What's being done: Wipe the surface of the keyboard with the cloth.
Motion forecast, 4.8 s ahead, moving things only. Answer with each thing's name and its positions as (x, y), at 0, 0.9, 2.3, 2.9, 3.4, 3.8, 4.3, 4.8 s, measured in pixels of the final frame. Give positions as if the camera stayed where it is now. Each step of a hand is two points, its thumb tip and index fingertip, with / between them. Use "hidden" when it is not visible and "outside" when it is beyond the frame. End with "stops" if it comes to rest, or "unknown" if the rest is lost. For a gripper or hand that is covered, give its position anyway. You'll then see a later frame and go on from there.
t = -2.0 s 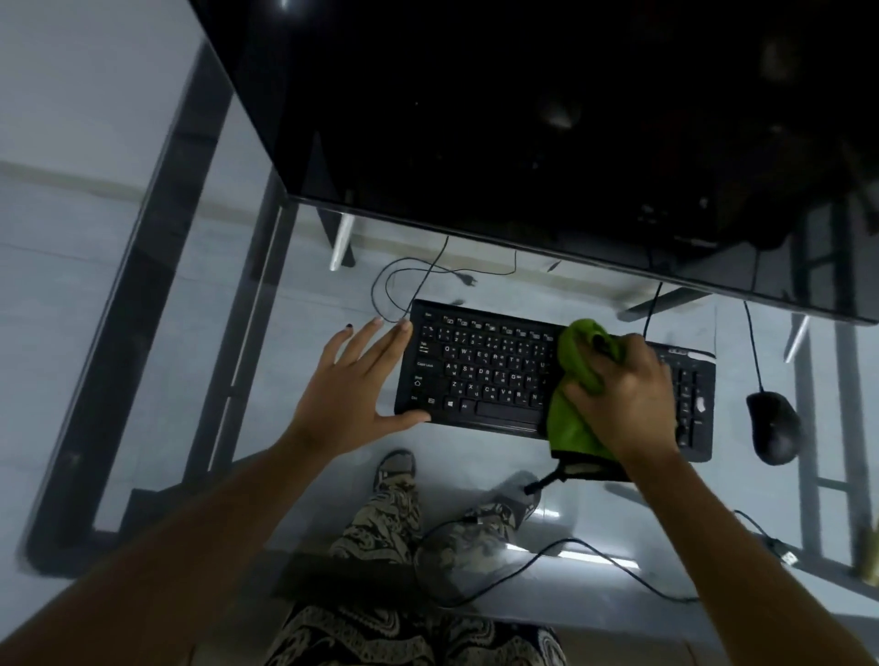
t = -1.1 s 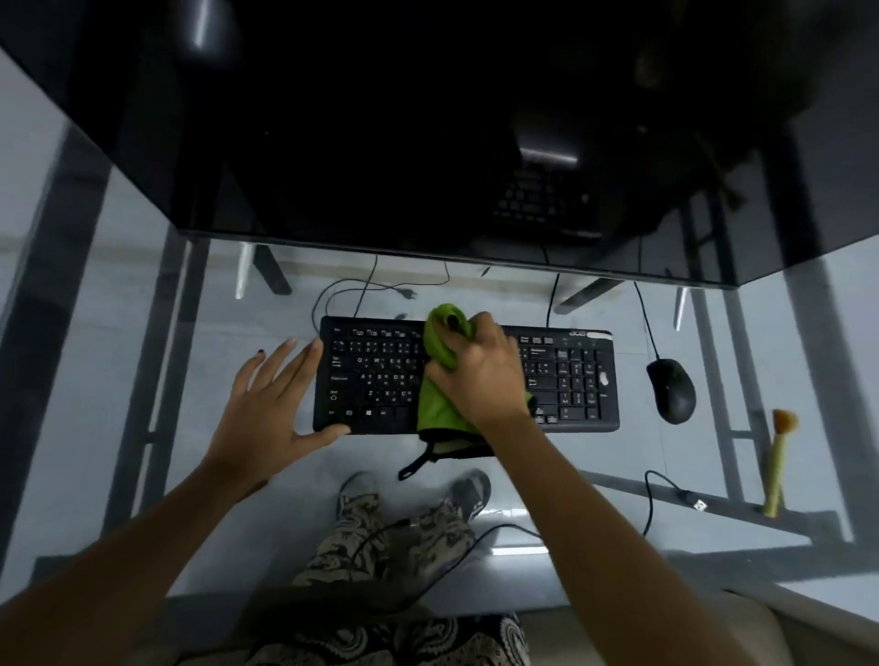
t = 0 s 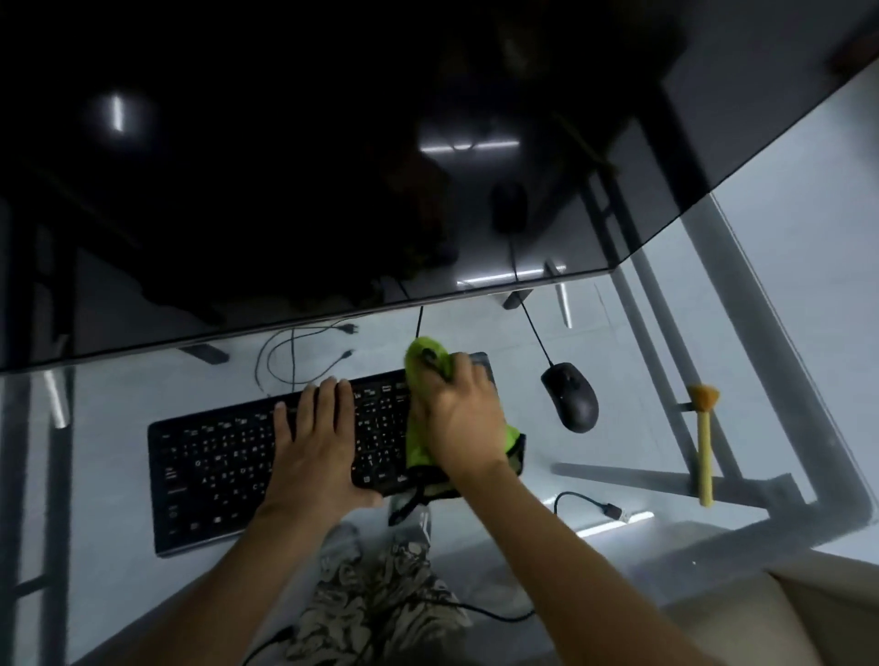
green cloth with black trim: (446, 419) (505, 402) (546, 414) (515, 421) (492, 433) (499, 436) (481, 432) (504, 392)
left hand: (391, 487)/(339, 373) (368, 497)/(403, 448) (359, 496)/(402, 448) (361, 497)/(402, 449) (373, 487)/(390, 458) (371, 488)/(380, 467) (373, 490)/(384, 466) (357, 499)/(374, 463)
right hand: (431, 397)/(430, 379) (470, 380)/(463, 354) (512, 455)/(490, 433) (475, 459)/(462, 443) (460, 481)/(444, 465) (467, 485)/(454, 473) (447, 480)/(426, 459) (462, 394)/(448, 364)

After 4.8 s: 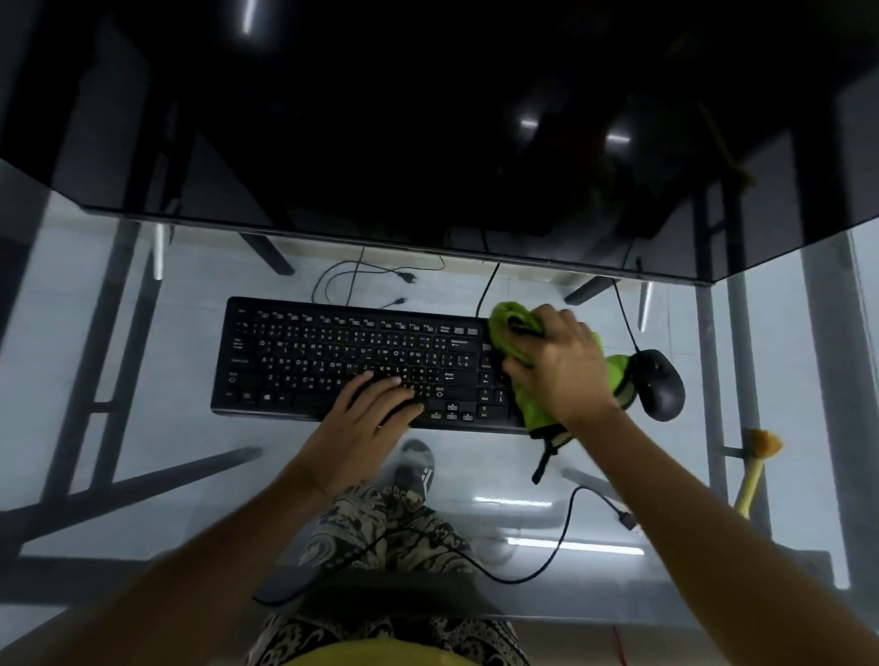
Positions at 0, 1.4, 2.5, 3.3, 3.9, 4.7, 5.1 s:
green cloth with black trim: (556, 371) (537, 401) (493, 372) (495, 374) (521, 370) (475, 404) (515, 412)
left hand: (385, 426)/(410, 399) (287, 453)/(308, 403) (287, 459)/(271, 406) (287, 459)/(272, 404) (288, 460)/(273, 403) (295, 454)/(282, 397) (528, 548)/(492, 362)
right hand: (513, 361)/(508, 328) (464, 451)/(464, 443) (418, 385)/(409, 361) (428, 360)/(435, 336) (479, 353)/(481, 324) (421, 393)/(422, 361) (545, 396)/(615, 332)

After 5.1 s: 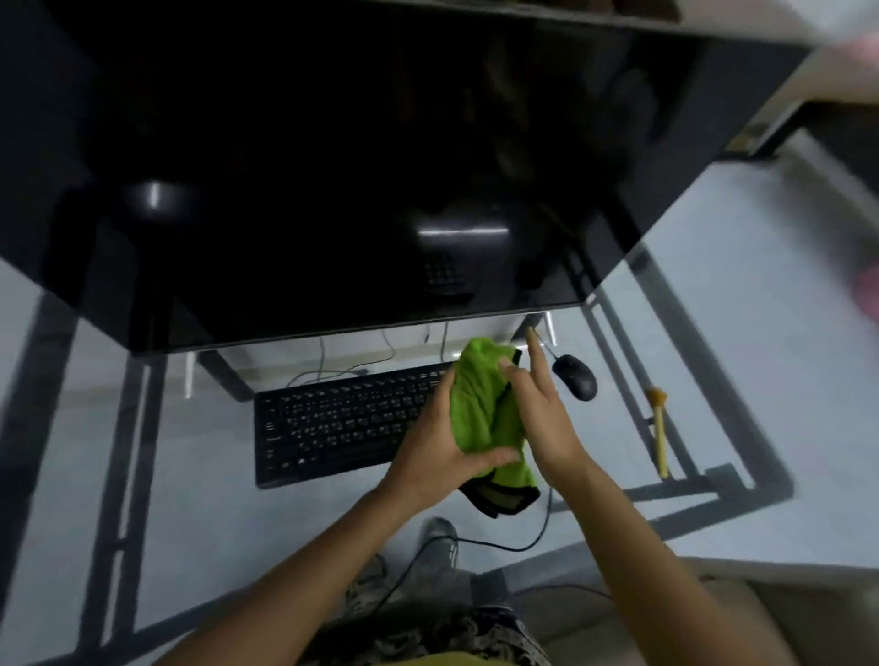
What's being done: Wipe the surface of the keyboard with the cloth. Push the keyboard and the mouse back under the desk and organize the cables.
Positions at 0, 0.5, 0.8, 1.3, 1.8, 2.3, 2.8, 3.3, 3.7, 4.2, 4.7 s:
green cloth with black trim: (489, 423) (634, 438) (663, 452) (653, 442) (656, 427) stops
black keyboard: (385, 419) (385, 419) (385, 419) (385, 419) (442, 401) (381, 390) (368, 349) stops
black wired mouse: (575, 376) (575, 376) (575, 376) (575, 376) (575, 376) (575, 376) (575, 376) (572, 373) (566, 375) (501, 333) (503, 330)
left hand: (520, 449)/(467, 363) (598, 392)/(610, 397) (660, 408)/(629, 409) (617, 405)/(606, 380) (393, 403)/(330, 374) (303, 442)/(258, 401) (290, 387)/(242, 354) (432, 399)/(416, 365) (486, 407)/(475, 380) stops
right hand: (501, 364)/(525, 325) (664, 421)/(663, 410) (684, 426)/(698, 418) (652, 420)/(672, 388) (504, 431)/(542, 367) (454, 421)/(492, 376) (438, 368)/(471, 328) (526, 367)/(545, 344) (568, 387)/(580, 363) (500, 338)/(512, 318) (538, 379)/(533, 373)

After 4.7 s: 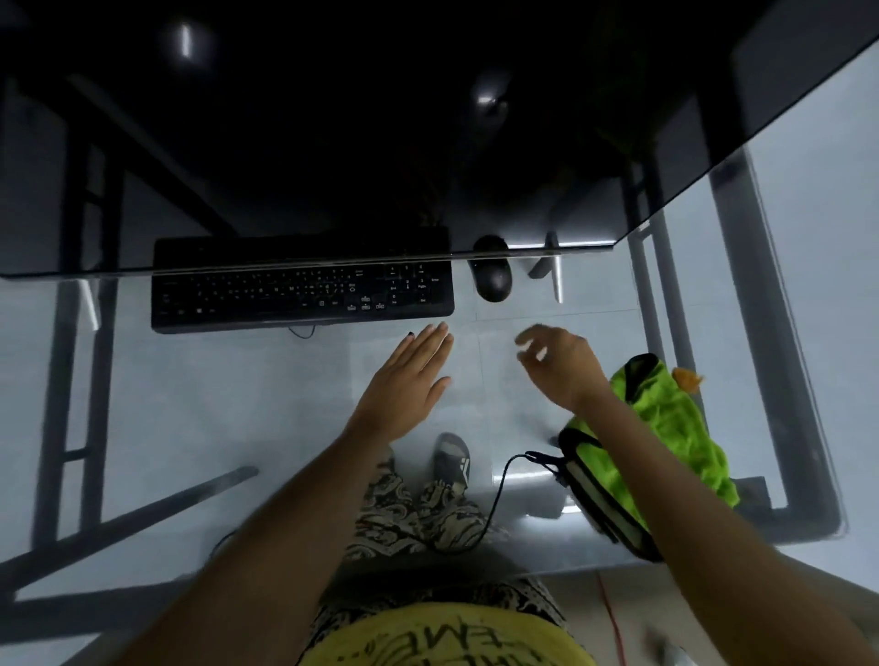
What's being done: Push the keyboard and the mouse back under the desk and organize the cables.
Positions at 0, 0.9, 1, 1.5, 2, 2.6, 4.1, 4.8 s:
black USB cable: (460, 551) (374, 399) (348, 432) (260, 484) outside outside hidden hidden
left hand: (446, 375)/(442, 339) (359, 333)/(379, 338) (323, 313)/(318, 270) (21, 60)/(24, 55) outside outside unknown
right hand: (521, 351)/(518, 340) (398, 311)/(384, 312) (370, 307)/(363, 309) (167, 310)/(153, 327) outside outside unknown

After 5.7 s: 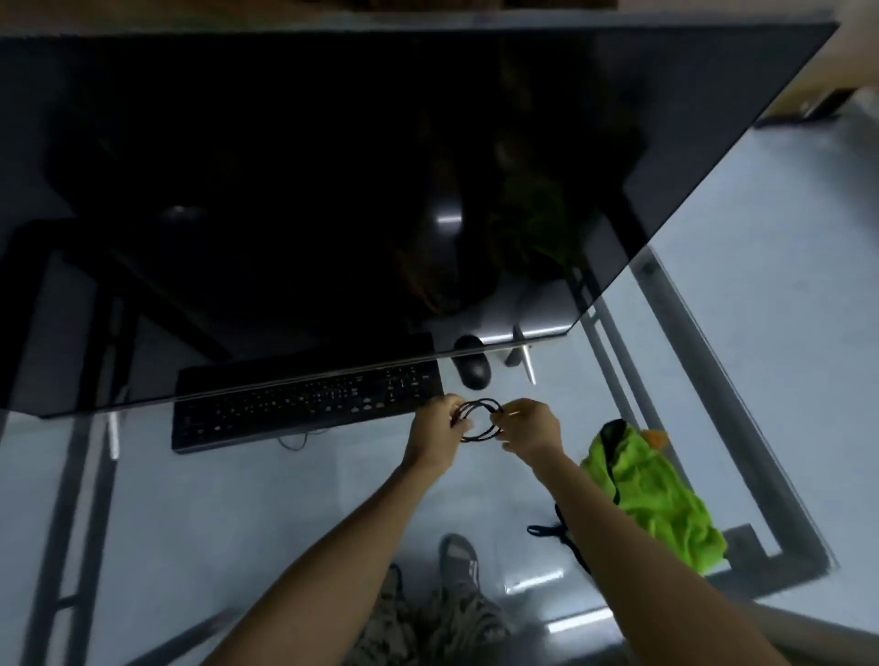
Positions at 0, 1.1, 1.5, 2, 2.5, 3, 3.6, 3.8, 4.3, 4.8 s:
green cloth with black trim: (646, 497) (646, 497) (667, 519) (692, 529) (610, 483) (771, 376) outside outside outside outside
black USB cable: (477, 420) (496, 406) (478, 417) (478, 417) (478, 417) (478, 417) hidden hidden hidden hidden
small yellow brush: (657, 439) (657, 439) (657, 439) (657, 439) (641, 488) (806, 336) outside outside outside (816, 3)
left hand: (470, 422)/(467, 409) (514, 393)/(509, 378) (659, 464)/(597, 426) (681, 474)/(672, 468) (586, 451)/(583, 453) (678, 351)/(700, 327) outside outside (789, 14)/outside (785, 31)/outside
right hand: (489, 416)/(496, 419) (540, 380)/(553, 383) (741, 447)/(740, 448) (721, 463)/(715, 460) (626, 454)/(647, 470) (805, 320)/(797, 307) outside outside outside outside/(796, 26)

